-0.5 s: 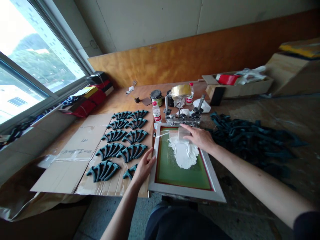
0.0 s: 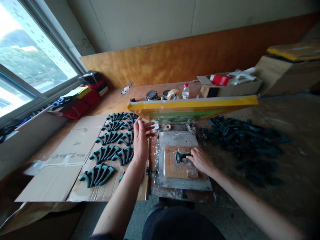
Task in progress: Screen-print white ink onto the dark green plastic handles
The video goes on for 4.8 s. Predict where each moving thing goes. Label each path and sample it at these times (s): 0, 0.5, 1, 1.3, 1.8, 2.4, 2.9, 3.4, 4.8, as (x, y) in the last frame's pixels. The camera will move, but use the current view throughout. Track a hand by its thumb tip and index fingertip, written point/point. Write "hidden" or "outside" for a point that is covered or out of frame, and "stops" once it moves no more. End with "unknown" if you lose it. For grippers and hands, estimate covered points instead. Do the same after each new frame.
screen-printing frame with green mesh: (190, 109) (182, 110) (182, 110) (182, 110) (181, 158) (177, 159) (177, 160) (193, 116) (195, 108)
ink squeegee: hidden hidden hidden hidden (181, 130) (187, 158) (178, 145) hidden hidden
dark green plastic handle: (182, 157) (125, 181) (120, 183) stops
dark green plastic handle: hidden hidden (238, 158) (188, 158) hidden hidden hidden (185, 157) (116, 188)
left hand: (143, 125)/(151, 125) (130, 176)/(135, 179) (123, 187)/(124, 183) (134, 141)/(137, 143) (145, 150)/(150, 149) (153, 161)/(152, 156) (153, 160)/(151, 155) (135, 117)/(147, 119) (120, 187)/(116, 193)
right hand: (188, 155)/(192, 156) (219, 160)/(211, 159) (238, 161)/(232, 156) (196, 160)/(188, 155) unknown

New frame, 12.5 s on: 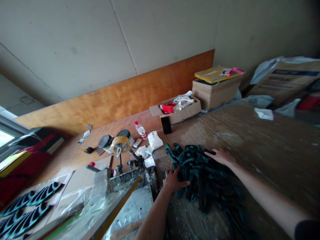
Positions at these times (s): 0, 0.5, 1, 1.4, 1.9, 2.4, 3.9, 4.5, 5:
screen-printing frame with green mesh: (90, 217) (90, 217) (90, 217) outside outside outside outside (49, 237) (49, 237)
ink squeegee: (100, 185) (100, 185) (100, 185) (100, 185) (100, 185) outside (60, 236) stops
pile of dark green plastic handles: (202, 173) (206, 196) (195, 222) (187, 224) stops
left hand: (190, 185)/(178, 168) (199, 221)/(180, 192) outside/(168, 227) outside outside outside outside outside outside
right hand: (206, 152)/(212, 152) (203, 172)/(207, 169) unknown

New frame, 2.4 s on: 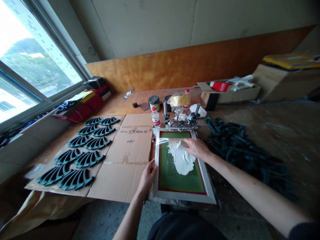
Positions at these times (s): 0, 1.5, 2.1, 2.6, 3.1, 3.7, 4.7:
screen-printing frame with green mesh: (180, 163) (193, 134) (186, 114) (186, 114) (184, 163) (180, 163) (189, 113)
ink squeegee: (184, 144) (184, 120) (184, 120) (184, 120) (184, 120) (192, 162) hidden
dark green plastic handle: (189, 162) (189, 162) (152, 163) (138, 172) stops
dark green plastic handle: hidden hidden hidden (202, 157) hidden hidden (186, 161)
left hand: (156, 166)/(155, 160) (142, 130)/(151, 131) (157, 165)/(159, 171) (143, 147)/(144, 147) (149, 156)/(153, 156) (156, 168)/(154, 162) (143, 121)/(151, 122)

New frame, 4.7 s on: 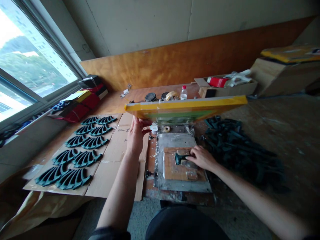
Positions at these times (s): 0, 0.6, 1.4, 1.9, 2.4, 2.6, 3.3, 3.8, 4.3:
screen-printing frame with green mesh: (184, 110) (176, 112) (184, 116) (176, 160) (177, 160) (177, 160) (187, 111) (181, 111) (181, 111)
ink squeegee: hidden hidden (177, 108) (177, 141) (177, 161) (181, 157) hidden hidden hidden
dark green plastic handle: (182, 158) hidden hidden (128, 170) stops
dark green plastic handle: hidden (213, 154) (181, 159) hidden hidden hidden (181, 158) (155, 166) (125, 175)
right hand: (190, 152)/(194, 153) (211, 149)/(213, 155) (191, 161)/(182, 158) (181, 144)/(178, 141) (188, 161)/(182, 163) (183, 161)/(180, 160) (187, 157)/(190, 158) (212, 160)/(206, 158) (203, 158)/(200, 152)

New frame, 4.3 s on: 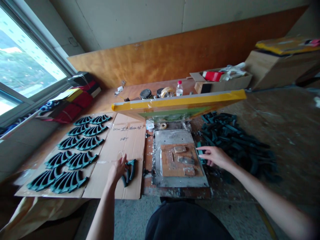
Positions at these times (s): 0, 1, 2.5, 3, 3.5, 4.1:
screen-printing frame with green mesh: (178, 107) (174, 157) (182, 107) (182, 107) (182, 107) (177, 149)
ink squeegee: hidden (176, 136) hidden hidden hidden (175, 123)
dark green plastic handle: (202, 153) hidden (178, 155) (115, 181) (117, 178) (108, 182)
left hand: (129, 151)/(131, 158) (150, 161)/(146, 154) (141, 131)/(147, 131) (122, 174)/(128, 179) (122, 173)/(121, 185) (131, 145)/(142, 145)
right hand: (200, 154)/(196, 148) (179, 138)/(178, 128) (183, 154)/(186, 155) (203, 154)/(204, 158) (187, 154)/(183, 152) (198, 135)/(195, 133)

